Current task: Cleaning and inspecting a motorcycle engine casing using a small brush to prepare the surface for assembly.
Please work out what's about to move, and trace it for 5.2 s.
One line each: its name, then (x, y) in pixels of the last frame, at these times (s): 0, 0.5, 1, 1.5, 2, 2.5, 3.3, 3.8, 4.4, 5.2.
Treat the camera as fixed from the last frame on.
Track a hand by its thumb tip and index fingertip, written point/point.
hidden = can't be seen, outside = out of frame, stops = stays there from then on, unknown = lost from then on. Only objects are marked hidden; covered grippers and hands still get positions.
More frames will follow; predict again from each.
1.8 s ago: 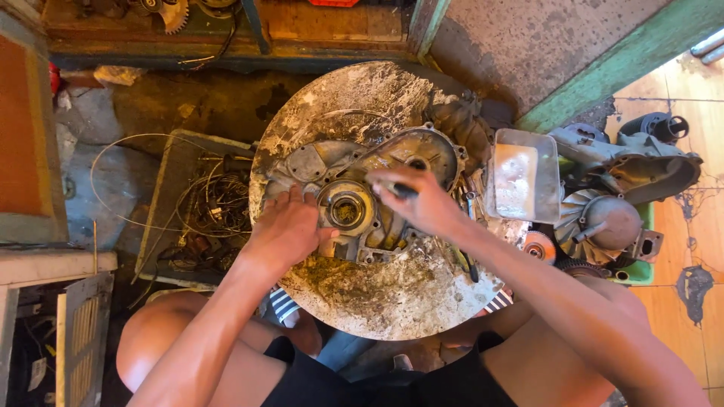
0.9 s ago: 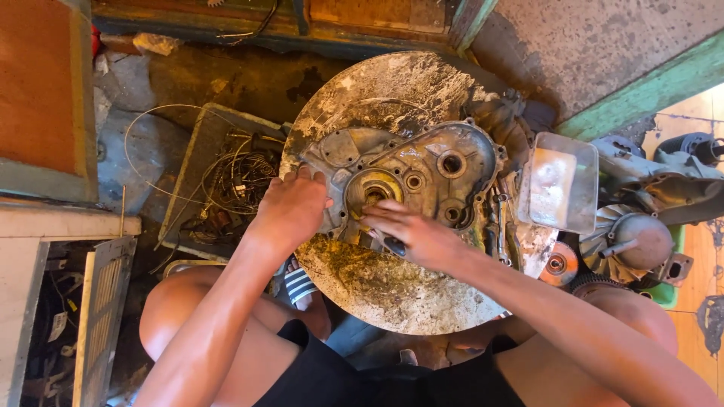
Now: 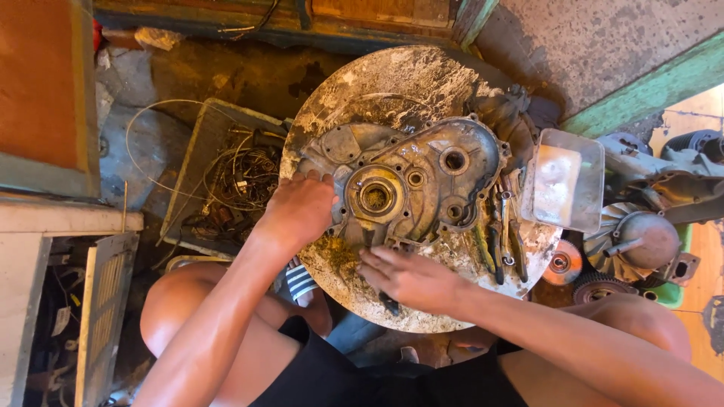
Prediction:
small black-handled paintbrush: (379, 275) (376, 279) (371, 281) (401, 190) (392, 210) (383, 243) (401, 202) (394, 201) (368, 283) (399, 204)
left hand: (324, 201)/(324, 191) (318, 204)/(318, 191) (321, 200)/(324, 193) (335, 197)/(347, 163) (337, 206)/(350, 171) (332, 208)/(351, 171) (313, 207)/(349, 171) (324, 209)/(348, 173) (309, 210)/(347, 171) (311, 210)/(348, 172)
right hand: (393, 274)/(363, 270) (390, 284)/(372, 278) (385, 287)/(370, 279) (392, 196)/(381, 184) (406, 221)/(389, 216) (387, 245)/(359, 234) (393, 210)/(382, 202) (388, 212)/(379, 204) (384, 281)/(373, 274) (385, 208)/(388, 207)

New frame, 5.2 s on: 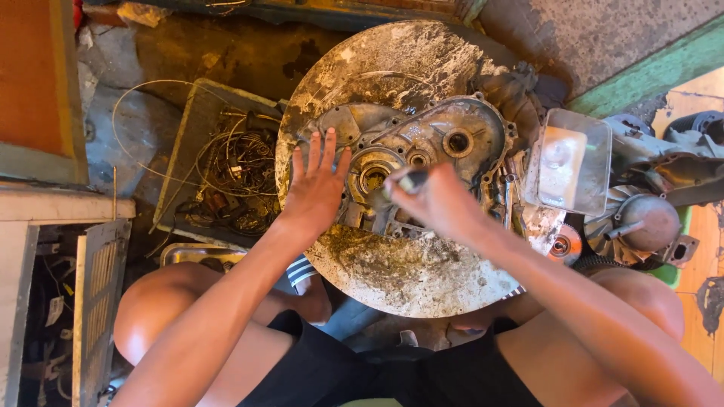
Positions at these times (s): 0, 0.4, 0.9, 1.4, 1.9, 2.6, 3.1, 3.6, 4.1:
small black-handled paintbrush: (400, 185) (422, 164) (393, 204) (405, 209) (629, 129) (605, 150) (597, 134) (431, 177) (440, 168)
left hand: (308, 192)/(346, 152) (308, 191)/(345, 151) (318, 195)/(342, 155) (341, 194)/(344, 155) (358, 207)/(359, 168) (403, 221)/(391, 168) (404, 211)/(386, 157) (400, 198)/(366, 139) (395, 199)/(364, 143)
right hand: (386, 189)/(389, 189) (421, 188)/(420, 185) (414, 221)/(386, 201) (410, 225)/(386, 206) (610, 118)/(608, 118) (590, 150)/(587, 143) (570, 137)/(565, 128) (452, 190)/(414, 166) (428, 179)/(415, 172)

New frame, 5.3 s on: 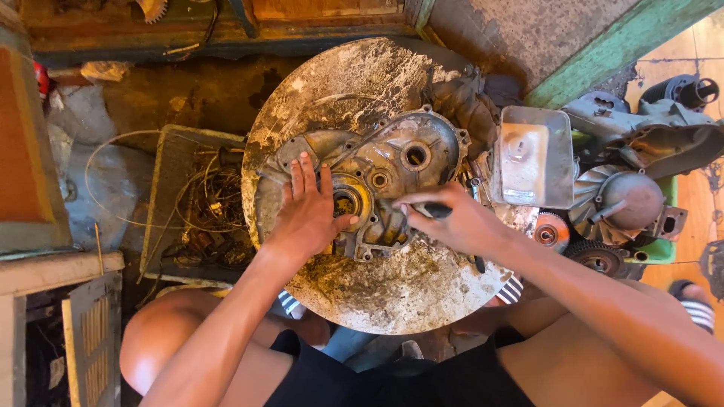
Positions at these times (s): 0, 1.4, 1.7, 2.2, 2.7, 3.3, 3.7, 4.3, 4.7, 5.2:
small black-handled paintbrush: (419, 209) (428, 163) (436, 161) (430, 156) (419, 171) (411, 201) (408, 198) (427, 166) (397, 182) (436, 137)
left hand: (361, 220)/(323, 171) (362, 220)/(325, 172) (365, 227)/(329, 177) (357, 232)/(323, 186) (354, 235)/(320, 189) (356, 236)/(326, 188) (358, 230)/(328, 184) (361, 228)/(326, 178) (362, 229)/(322, 183) (352, 238)/(309, 192)
right hand: (415, 221)/(401, 212) (421, 166)/(400, 146) (441, 161)/(426, 158) (423, 176)/(408, 167) (408, 174)/(400, 175) (410, 212)/(403, 212) (399, 208)/(381, 200) (408, 172)/(394, 162) (383, 185)/(368, 180) (424, 142)/(411, 130)

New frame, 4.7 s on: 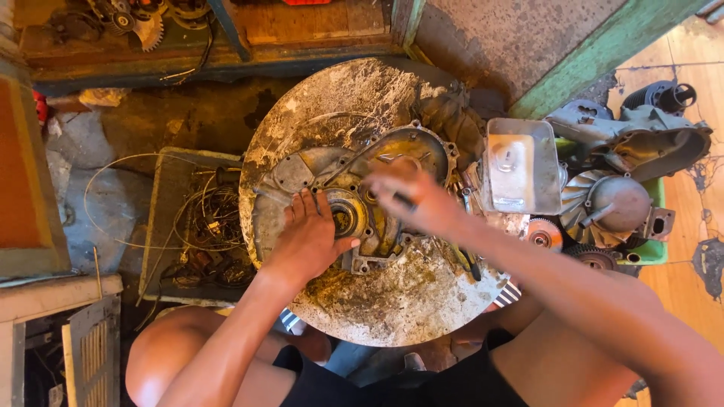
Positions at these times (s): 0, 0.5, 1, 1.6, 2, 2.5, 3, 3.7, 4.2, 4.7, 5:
small black-handled paintbrush: (391, 193) (427, 149) (405, 189) (425, 179) (441, 161) (452, 160) (407, 235) (396, 226) (396, 216) (411, 220) (407, 233)
left hand: (359, 241)/(319, 197) (350, 249)/(307, 206) (349, 257)/(309, 211) (354, 257)/(318, 212) (357, 257)/(322, 212) (355, 255)/(320, 211) (354, 254)/(322, 210) (354, 254)/(322, 208) (358, 254)/(325, 208) (365, 263)/(335, 204) (358, 267)/(335, 202)
right hand: (378, 197)/(363, 193) (415, 155)/(403, 143) (396, 197)/(382, 193) (439, 194)/(423, 189) (441, 164)/(437, 162) (442, 168)/(438, 165) (401, 245)/(388, 240) (391, 238)/(384, 242) (391, 225)/(384, 221) (395, 236)/(389, 228) (391, 250)/(378, 245)

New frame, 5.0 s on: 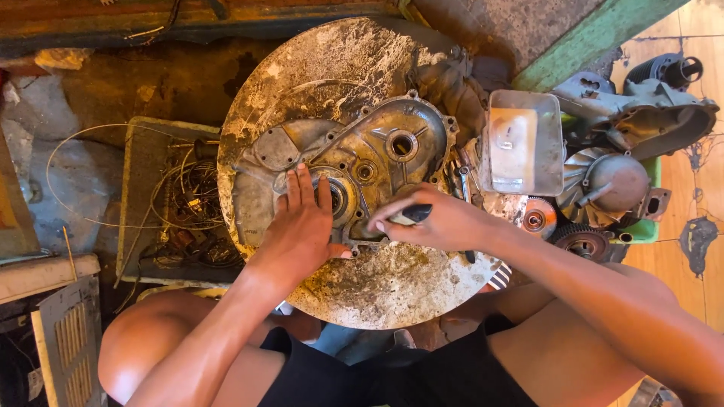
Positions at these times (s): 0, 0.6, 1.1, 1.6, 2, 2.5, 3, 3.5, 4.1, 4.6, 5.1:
small black-handled paintbrush: (402, 217) (407, 216) (397, 219) (397, 216) (395, 211) (391, 205) (426, 186) (430, 197) (404, 207) (415, 166) (411, 140)
left hand: (349, 253)/(323, 182) (358, 254)/(330, 178) (362, 262)/(337, 164) (364, 263)/(335, 167) (365, 260)/(335, 164) (363, 258)/(332, 166) (363, 258)/(333, 168) (363, 258)/(332, 165) (359, 256)/(327, 166) (359, 250)/(322, 168) (356, 244)/(317, 165)
right hand: (384, 235)/(369, 229) (406, 230)/(391, 228) (385, 237)/(385, 238) (382, 231)/(377, 229) (389, 236)/(393, 232) (387, 229)/(397, 234) (406, 198)/(411, 191) (416, 214)/(416, 202) (386, 216)/(370, 204) (388, 171)/(372, 166) (400, 137)/(385, 130)

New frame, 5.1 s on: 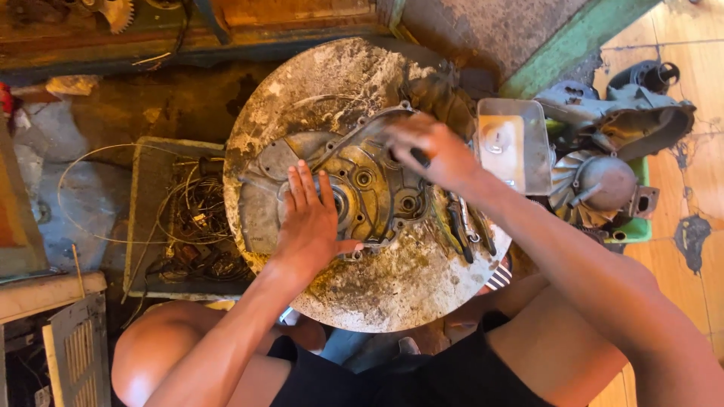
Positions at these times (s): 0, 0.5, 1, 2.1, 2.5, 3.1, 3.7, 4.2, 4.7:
small black-handled paintbrush: (406, 147) (415, 161) (389, 189) (388, 175) (402, 173) (517, 106) (460, 112) (389, 159) (388, 164)
left hand: (358, 248)/(319, 174) (363, 212)/(330, 155) (364, 213)/(333, 159) (360, 211)/(324, 161) (361, 214)/(326, 163) (365, 217)/(331, 164) (367, 217)/(331, 163) (333, 210)/(286, 157) (332, 221)/(285, 174)
right hand: (396, 144)/(382, 139) (411, 172)/(410, 170) (373, 200)/(376, 203) (407, 188)/(411, 189) (420, 164)/(422, 156) (502, 106)/(492, 100) (441, 112)/(429, 102) (370, 162)/(374, 166) (370, 166)/(372, 168)

